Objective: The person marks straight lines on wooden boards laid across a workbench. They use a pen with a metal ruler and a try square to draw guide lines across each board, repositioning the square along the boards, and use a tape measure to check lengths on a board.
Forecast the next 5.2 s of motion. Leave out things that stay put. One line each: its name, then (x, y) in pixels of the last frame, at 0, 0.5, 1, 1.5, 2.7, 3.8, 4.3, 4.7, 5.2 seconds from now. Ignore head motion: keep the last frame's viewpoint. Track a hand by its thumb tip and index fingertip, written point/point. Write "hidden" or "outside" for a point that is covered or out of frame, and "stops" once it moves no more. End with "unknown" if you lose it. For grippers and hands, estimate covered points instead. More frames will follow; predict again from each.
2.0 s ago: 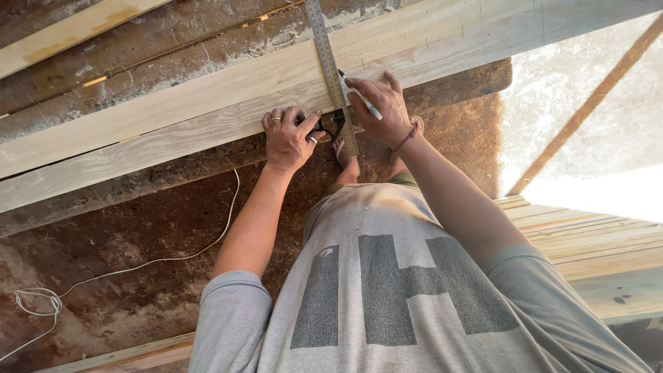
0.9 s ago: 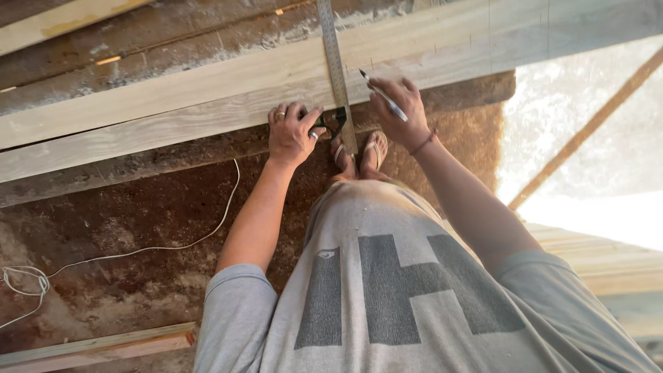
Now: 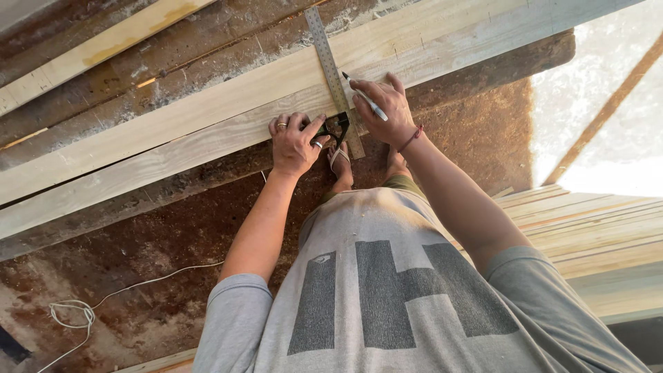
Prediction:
metal combination square with black head: (337, 93) (337, 93) (337, 93) (337, 93) (337, 88) (266, 146) (181, 227) (110, 203) (121, 175)
white pen with black tip: (366, 97) (363, 98) (362, 97) (359, 97) (362, 97) (439, 218) (371, 229) (269, 226) (251, 242)
left hand: (330, 138)/(326, 114) (328, 137)/(325, 114) (330, 137)/(327, 114) (330, 137)/(327, 113) (327, 137)/(326, 111) (274, 183)/(259, 171) (205, 251)/(185, 245) (118, 231)/(101, 219) (125, 206)/(111, 189)
right hand: (358, 98)/(354, 84) (355, 100)/(351, 84) (354, 100)/(350, 84) (351, 99)/(347, 84) (352, 96)/(347, 85) (427, 207)/(430, 200) (355, 224)/(358, 214) (255, 217)/(259, 209) (240, 237)/(245, 227)

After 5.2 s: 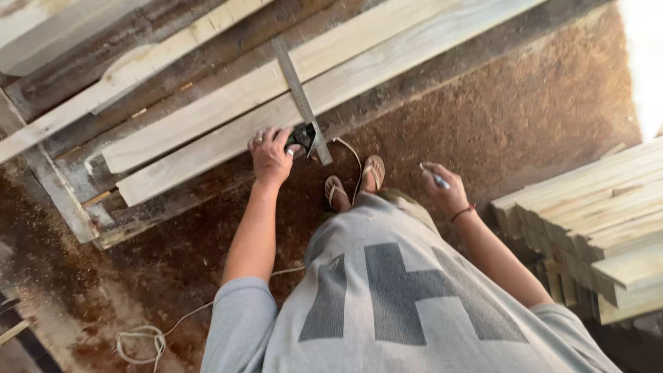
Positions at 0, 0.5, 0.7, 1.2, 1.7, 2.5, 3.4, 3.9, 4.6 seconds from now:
metal combination square with black head: (305, 108) (311, 113) (304, 109) (221, 113) (119, 220) (71, 242) (120, 260) (124, 260) (128, 271)
white pen with black tip: (435, 177) (440, 148) (436, 164) (347, 242) (259, 293) (130, 222) (147, 232) (152, 237) (139, 245)
left hand: (301, 146)/(292, 125) (303, 148)/(294, 129) (293, 147)/(286, 128) (212, 152)/(205, 134) (124, 243)/(105, 234) (71, 259)/(64, 250) (106, 281)/(109, 269) (110, 282)/(112, 267) (111, 295)/(114, 280)
right hand: (423, 172)/(423, 164) (428, 143)/(429, 135) (424, 156)/(428, 149) (340, 227)/(348, 223) (250, 278)/(257, 268) (115, 205)/(126, 201) (147, 225)/(151, 218) (150, 234)/(159, 224) (137, 235)/(146, 227)

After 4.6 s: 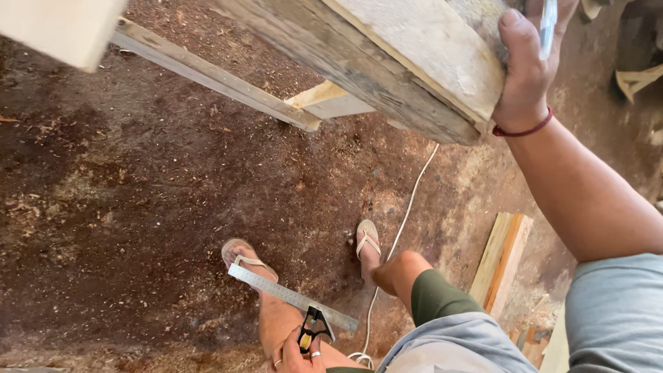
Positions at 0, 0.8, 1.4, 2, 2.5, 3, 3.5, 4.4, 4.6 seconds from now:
metal combination square with black head: (300, 303) (303, 281) (609, 31) outside outside outside outside outside outside
white pen with black tip: (548, 23) outside outside outside outside outside outside outside outside
left hand: (318, 343)/(299, 328) (318, 316)/(298, 308) (615, 119)/(607, 97) outside outside outside outside outside outside
right hand: (509, 27)/outside (469, 18)/outside outside outside outside outside outside outside outside

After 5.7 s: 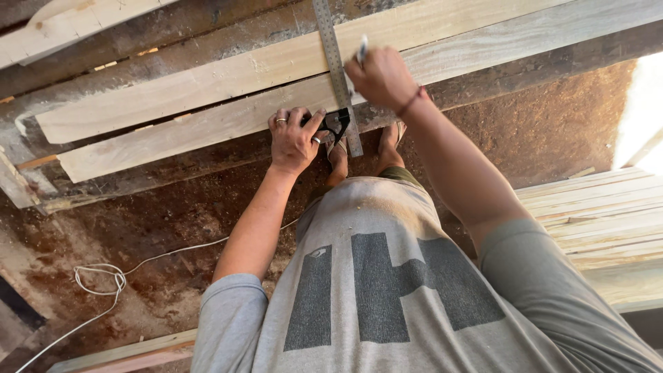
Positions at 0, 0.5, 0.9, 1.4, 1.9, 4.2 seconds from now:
metal combination square with black head: (340, 88) (324, 90) (283, 103) (295, 101) stops
white pen with black tip: (362, 54) (387, 57) (397, 95) (402, 76) (401, 75) (317, 17)
left hand: (327, 132)/(324, 110) (314, 135)/(306, 114) (273, 148)/(265, 127) (285, 144)/(278, 123) (287, 144)/(281, 123) (287, 142)/(282, 120)
right hand: (346, 54)/(362, 77) (374, 48)/(370, 42) (387, 93)/(386, 76) (384, 90)/(391, 61) (383, 91)/(391, 62) (284, 3)/(296, 17)

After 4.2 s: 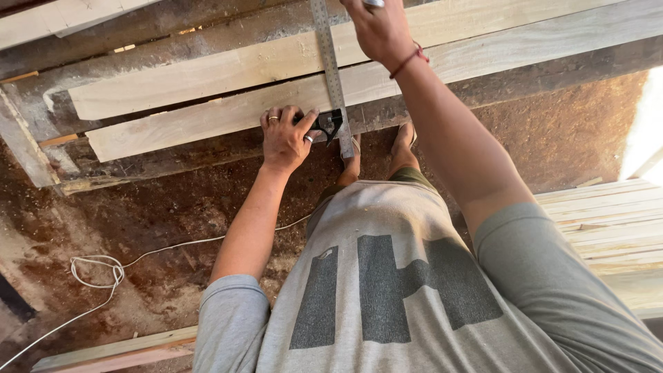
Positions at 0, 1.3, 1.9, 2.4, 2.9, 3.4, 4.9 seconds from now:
metal combination square with black head: (335, 88) (373, 80) (373, 80) (372, 80) (311, 94) (318, 93) (318, 92)
white pen with black tip: (371, 3) (402, 84) (402, 91) (410, 92) (378, 107) (345, 96) (342, 102)
left hand: (320, 132)/(318, 109) (357, 126)/(353, 102) (355, 127)/(354, 102) (355, 126)/(352, 102) (298, 139)/(292, 116) (304, 136)/(300, 115) (302, 136)/(299, 115)
right hand: outside/(348, 3) (395, 83)/(391, 67) (397, 87)/(392, 80) (402, 84)/(396, 77) (369, 107)/(364, 92) (339, 98)/(333, 82) (336, 104)/(331, 92)

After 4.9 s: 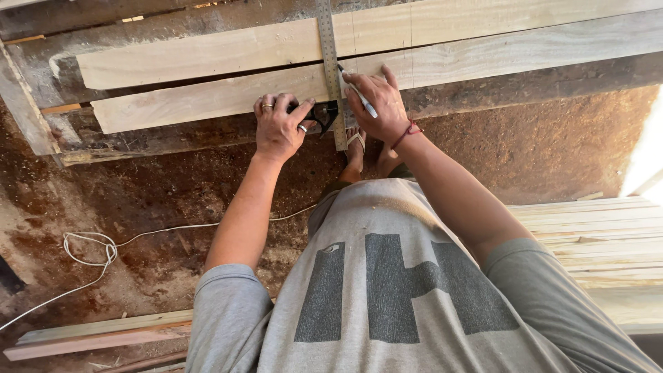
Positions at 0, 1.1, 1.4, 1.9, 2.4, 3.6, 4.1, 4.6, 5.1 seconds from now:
metal combination square with black head: (333, 81) (307, 86) (308, 86) (308, 85) (308, 84) (254, 93) stops
white pen with black tip: (357, 92) (336, 103) (333, 97) (331, 93) (333, 100) (287, 109) (281, 104) (274, 103) (281, 108)
left hand: (313, 124)/(312, 103) (289, 130)/(288, 107) (290, 130)/(289, 108) (288, 128)/(288, 107) (289, 129)/(289, 107) (240, 136)/(234, 114) stops
right hand: (351, 93)/(348, 80) (329, 102)/(325, 85) (326, 94)/(328, 79) (322, 90)/(319, 79) (325, 95)/(322, 87) (281, 110)/(277, 95) (273, 105)/(271, 91) (265, 102)/(263, 88) (271, 102)/(268, 94)

